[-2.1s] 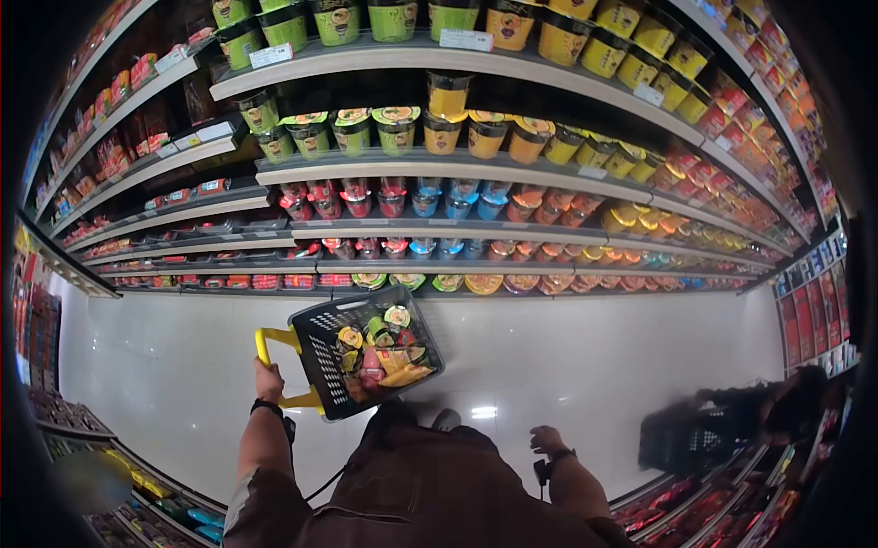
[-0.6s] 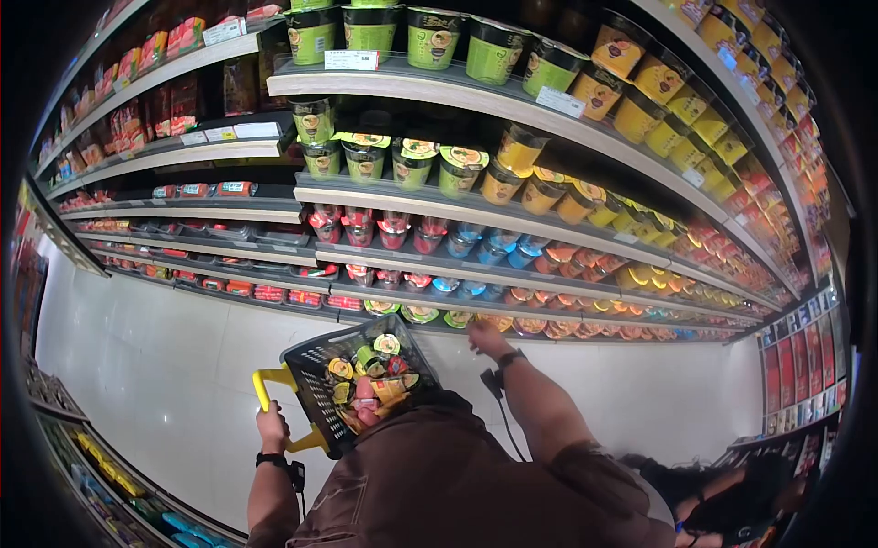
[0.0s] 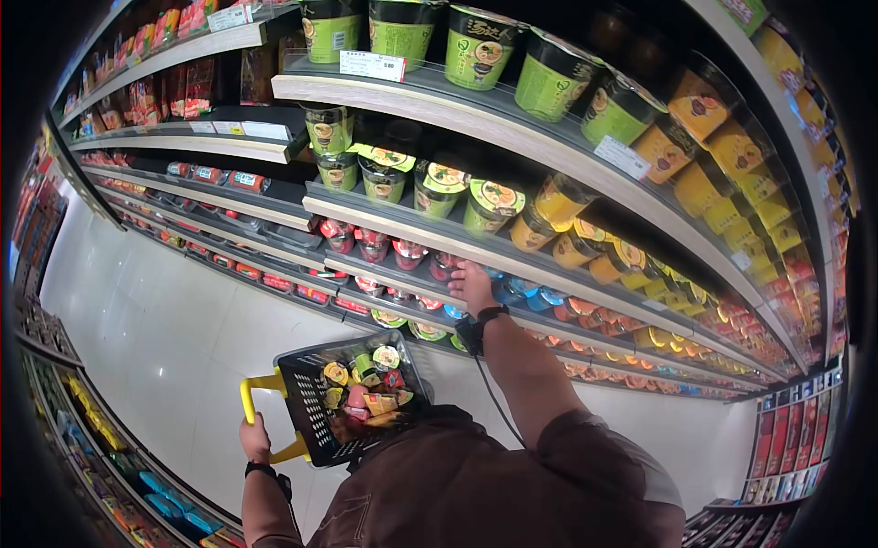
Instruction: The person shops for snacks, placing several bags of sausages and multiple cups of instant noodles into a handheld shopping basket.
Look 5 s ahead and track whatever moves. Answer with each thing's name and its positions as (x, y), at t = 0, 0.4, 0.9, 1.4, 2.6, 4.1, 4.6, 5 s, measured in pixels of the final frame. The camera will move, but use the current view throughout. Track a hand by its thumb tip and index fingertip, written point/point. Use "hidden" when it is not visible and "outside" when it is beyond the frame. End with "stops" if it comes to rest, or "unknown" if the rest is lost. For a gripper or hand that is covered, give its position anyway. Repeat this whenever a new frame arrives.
red instant noodle cup: (447, 260) (447, 260) (448, 261) (449, 264) (431, 360) (386, 364) stops
right hand: (467, 261)/(458, 266) (464, 255)/(457, 256) (466, 252)/(461, 254) (469, 255)/(462, 261) (441, 362)/(446, 370) (506, 270)/(496, 276) (511, 265)/(498, 273) (506, 260)/(502, 266)

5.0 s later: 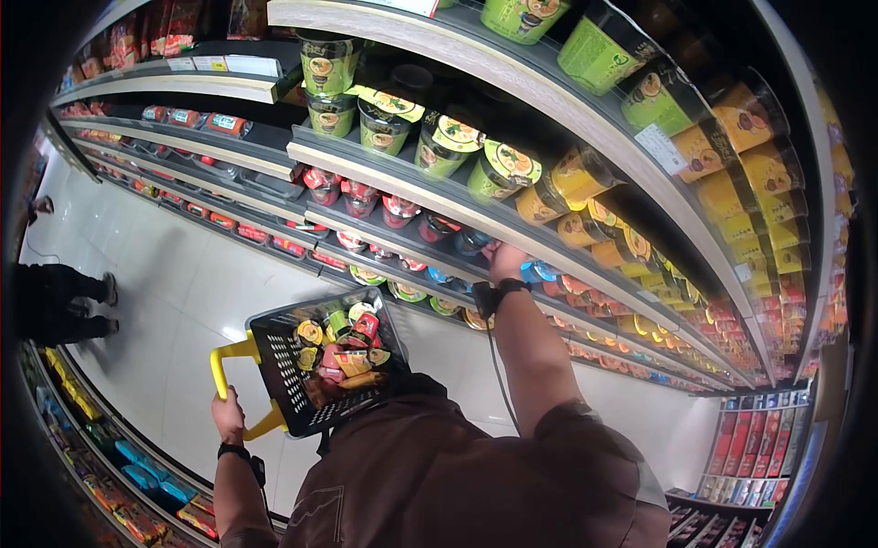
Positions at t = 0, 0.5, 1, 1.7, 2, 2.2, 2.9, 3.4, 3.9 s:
black shopping basket with yellow handle: (328, 360) (323, 366) (320, 362) (319, 342) (310, 341) (308, 341) (319, 352) stops
blue instant noodle cup: (477, 242) (475, 243) (427, 293) (357, 334) (350, 323) (351, 316) stops
right hand: (506, 230)/(501, 236) (500, 244)/(495, 253) (436, 298)/(437, 309) (355, 330)/(363, 328) (341, 324)/(350, 323) (339, 330)/(346, 329) (442, 203)/(428, 214) (432, 198)/(425, 211) (427, 208)/(421, 218)

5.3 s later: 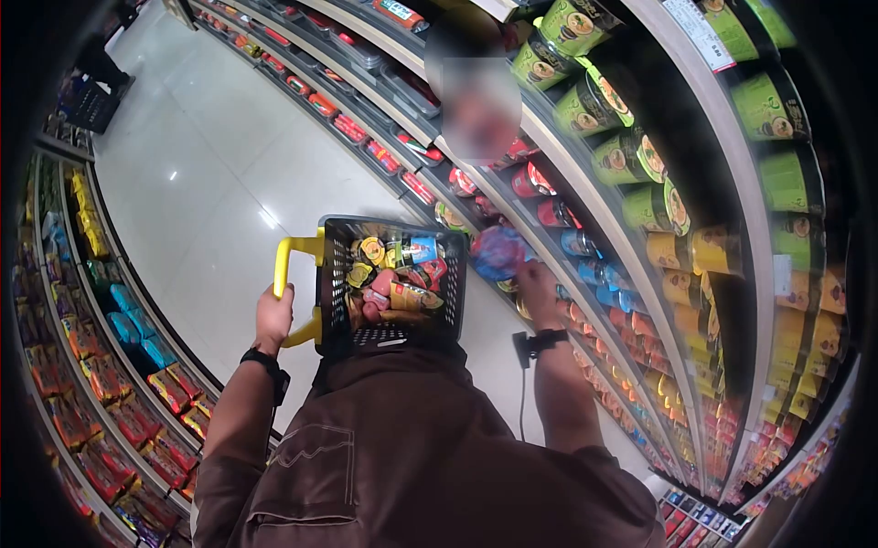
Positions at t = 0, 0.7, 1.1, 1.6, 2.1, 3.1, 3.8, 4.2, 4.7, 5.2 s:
black shopping basket with yellow handle: (391, 284) (386, 288) (387, 285) (391, 288) (386, 297) (419, 324) (437, 332) stops
red instant noodle cup: (499, 252) (433, 304) (459, 331) stops
left hand: (289, 285)/(290, 297) (290, 285)/(290, 298) (287, 284)/(286, 299) (289, 283)/(289, 292) (295, 290)/(292, 287) (355, 299)/(349, 299) unknown
right hand: (519, 268)/(517, 276) (448, 307)/(443, 312) (464, 320)/(462, 325) (520, 355)/(517, 356) (468, 408)/(465, 408) (475, 454)/(472, 454) (545, 442)/(539, 442) (541, 455)/(536, 454) stops

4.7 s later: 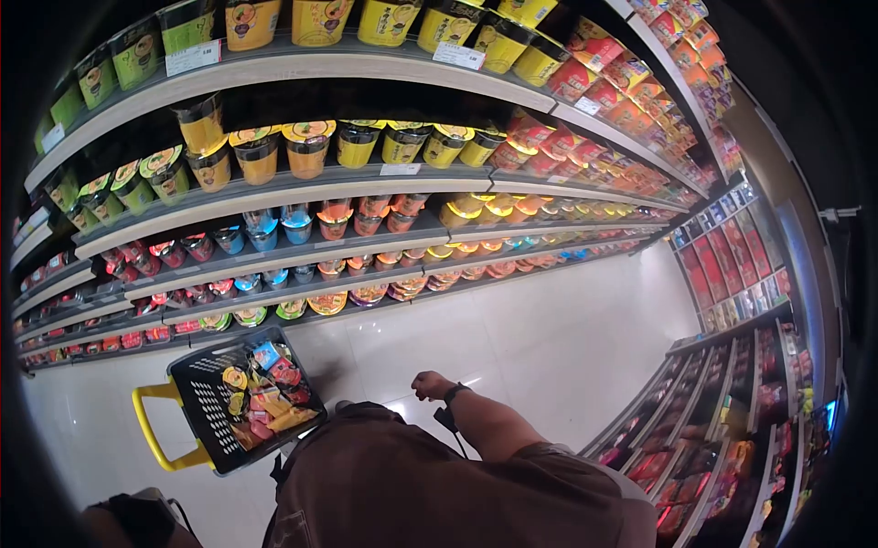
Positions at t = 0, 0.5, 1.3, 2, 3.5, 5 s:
right hand: (414, 384)/(414, 389) (405, 394)/(406, 397) (402, 396)/(403, 399) (404, 397)/(405, 400) (386, 427)/(390, 428) (320, 365)/(322, 370)

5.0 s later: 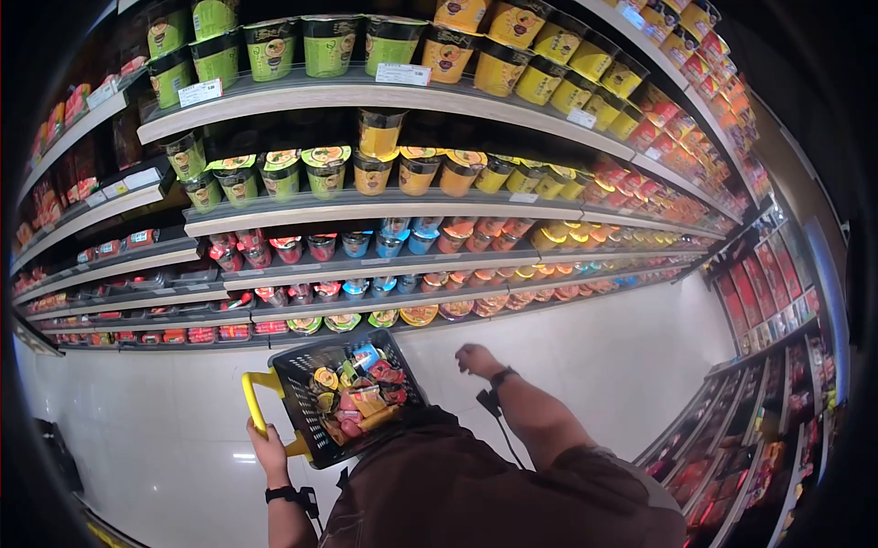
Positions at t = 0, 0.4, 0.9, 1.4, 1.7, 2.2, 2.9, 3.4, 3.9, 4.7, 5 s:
blue instant noodle cup: hidden hidden hidden hidden hidden (446, 239) (380, 394) (340, 378) stops
left hand: (267, 427)/(253, 419) (265, 424)/(254, 418) (266, 426)/(253, 423) (264, 427)/(253, 425) (265, 428)/(253, 426) (265, 427)/(251, 424) (266, 424)/(263, 428) (267, 424)/(264, 425) (264, 423)/(262, 423) (263, 423)/(259, 425) (295, 433)/(269, 421)
right hand: (459, 353)/(458, 359) (444, 245)/(441, 251) (449, 213)/(441, 220) (446, 214)/(443, 220) (449, 218)/(446, 227) (457, 239)/(456, 246) (382, 377)/(387, 382) (343, 393)/(346, 393) (463, 368)/(465, 377) (512, 276)/(507, 281) (512, 231)/(508, 233)

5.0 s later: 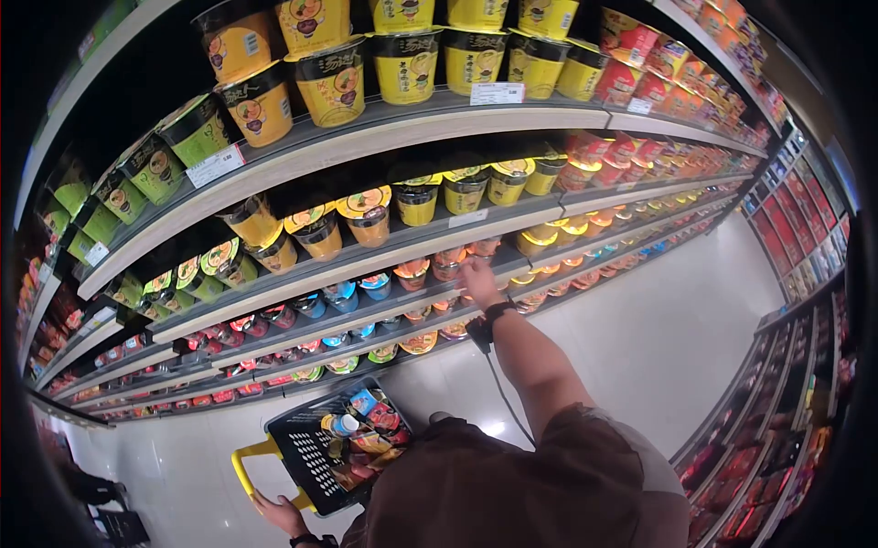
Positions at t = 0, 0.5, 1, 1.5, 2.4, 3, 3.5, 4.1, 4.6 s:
orange instant noodle cup: (483, 248) (477, 250) (476, 250) (456, 263) (357, 457) (317, 473) (336, 459) (341, 441) (341, 441)
left hand: (278, 501)/(254, 493) (378, 519)/(369, 515) (356, 501)/(360, 498) (356, 497)/(360, 495) (371, 474)/(334, 437) (333, 477)/(305, 468) (349, 465)/(331, 455) (365, 493)/(366, 494) (375, 499)/(375, 500)
right hand: (464, 264)/(461, 266) (461, 239)/(455, 252) (459, 245)/(458, 256) (472, 271)/(472, 284) (365, 454)/(377, 458) (503, 450)/(504, 454) (522, 432)/(522, 434) (509, 238)/(506, 247) (502, 226)/(499, 238)

